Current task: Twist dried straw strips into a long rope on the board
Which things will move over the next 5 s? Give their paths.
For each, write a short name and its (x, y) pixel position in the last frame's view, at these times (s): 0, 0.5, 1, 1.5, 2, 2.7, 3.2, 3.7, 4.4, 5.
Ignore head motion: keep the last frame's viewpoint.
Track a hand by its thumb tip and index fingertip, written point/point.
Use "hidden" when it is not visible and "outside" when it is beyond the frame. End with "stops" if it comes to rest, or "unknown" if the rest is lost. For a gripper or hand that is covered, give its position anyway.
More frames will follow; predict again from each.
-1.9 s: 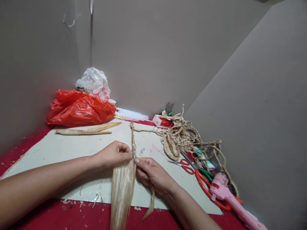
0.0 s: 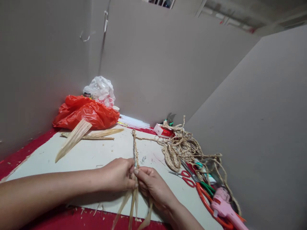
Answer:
left hand: (135, 183)/(132, 176) (137, 167)/(134, 170) (140, 162)/(134, 165) (139, 164)/(136, 165) (134, 169)/(133, 177) (133, 169)/(130, 176) (132, 171)/(130, 178) (133, 171)/(131, 174) (134, 174)/(135, 170) (139, 177)/(139, 185)
right hand: (134, 169)/(139, 180) (139, 165)/(136, 173) (139, 165)/(134, 173) (139, 165)/(135, 176) (138, 166)/(135, 179) (136, 172)/(136, 183) (133, 172)/(138, 183) (137, 172)/(142, 181) (136, 174)/(139, 180) (137, 176)/(139, 186)

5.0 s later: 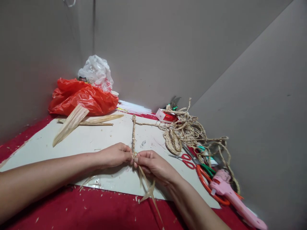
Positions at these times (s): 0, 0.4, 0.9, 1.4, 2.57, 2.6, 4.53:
braided straw rope: (133, 139) (134, 139) (131, 141) (127, 146) (130, 142) (130, 142) (131, 146)
left hand: (136, 159)/(136, 166) (136, 160)/(130, 163) (136, 160)/(129, 165) (129, 163)/(124, 164) (130, 168)/(130, 173) (131, 169)/(131, 173) (135, 167)/(129, 170)
right hand: (133, 159)/(136, 167) (134, 161)/(137, 170) (137, 163)/(140, 172) (121, 185)/(126, 200) (128, 161)/(134, 169) (128, 161)/(135, 169) (120, 192)/(125, 205)

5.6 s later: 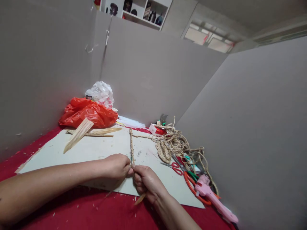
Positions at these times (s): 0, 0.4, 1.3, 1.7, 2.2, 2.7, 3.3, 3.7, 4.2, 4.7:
left hand: (131, 169)/(127, 174) (133, 209)/(129, 209) (136, 168)/(135, 177) (138, 168)/(134, 176) (141, 171)/(132, 173) (138, 171)/(134, 177) (131, 179)/(130, 180) (137, 171)/(135, 179) (134, 171)/(135, 180) (133, 172)/(131, 176)
right hand: (132, 166)/(133, 173) (132, 168)/(134, 174) (135, 171)/(134, 179) (137, 171)/(136, 182) (130, 208)/(139, 222) (132, 165)/(136, 181) (134, 166)/(142, 178) (137, 169)/(138, 175) (135, 170)/(136, 179) (140, 177)/(141, 187)

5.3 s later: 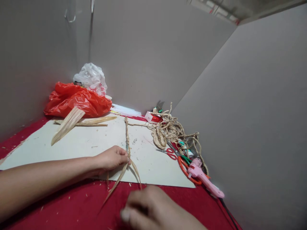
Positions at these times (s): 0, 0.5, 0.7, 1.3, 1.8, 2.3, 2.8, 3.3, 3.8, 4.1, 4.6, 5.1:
left hand: (132, 163)/(127, 165) (132, 162)/(129, 170) (128, 161)/(125, 166) (123, 184)/(127, 181) (128, 159)/(129, 162) (131, 161)/(127, 170) (132, 160)/(126, 166) (137, 162)/(126, 164) (136, 160)/(129, 166) (130, 164)/(126, 168) (123, 171)/(125, 171) (128, 156)/(131, 156)
right hand: (125, 207)/(136, 219) (127, 157)/(130, 171) (126, 157)/(133, 168) (126, 161)/(130, 169) (129, 159)/(130, 166) (127, 162)/(127, 171) (131, 162)/(132, 172) (123, 186)/(126, 200) (130, 156)/(125, 165) (129, 159)/(136, 172) (129, 161)/(139, 173) (133, 159)/(133, 167)

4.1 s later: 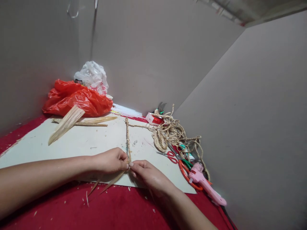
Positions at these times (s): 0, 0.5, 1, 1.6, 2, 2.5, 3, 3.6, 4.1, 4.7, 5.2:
narrow yellowish dried husk: (99, 119) (99, 119) (99, 119) (99, 119) (99, 119) (99, 119) (99, 119) (99, 119) (99, 119) (100, 120) (102, 113)
left hand: (130, 167)/(125, 171) (122, 175)/(125, 174) (128, 159)/(131, 159) (130, 166)/(128, 174) (128, 168)/(126, 173) (131, 170)/(125, 172) (134, 171)/(133, 179) (129, 170)/(127, 174) (129, 166)/(128, 174) (92, 120)/(91, 120) (99, 110)/(98, 108)
right hand: (129, 162)/(135, 176) (129, 164)/(139, 177) (133, 163)/(133, 171) (130, 168)/(128, 178) (133, 171)/(132, 184) unknown

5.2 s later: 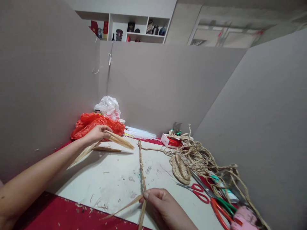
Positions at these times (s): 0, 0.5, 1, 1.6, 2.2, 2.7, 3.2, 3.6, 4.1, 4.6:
wide pale dried husk: (84, 154) (84, 154) (82, 151) (114, 199) (127, 211) (139, 207) (109, 170) (95, 153) stops
narrow yellowish dried husk: (115, 138) (91, 156) (100, 148) stops
left hand: (112, 136)/(112, 134) (107, 139)/(108, 135) (96, 136)/(92, 137) (123, 179)/(128, 173) (143, 196)/(143, 196) (150, 201)/(139, 207) unknown
right hand: (143, 190)/(142, 202) (142, 190)/(141, 203) (143, 189)/(142, 202) (142, 189)/(139, 200) (141, 191)/(143, 204) (142, 195)/(148, 206) (141, 195)/(147, 208) (141, 193)/(143, 206) (143, 188)/(140, 201) (141, 192)/(137, 205)

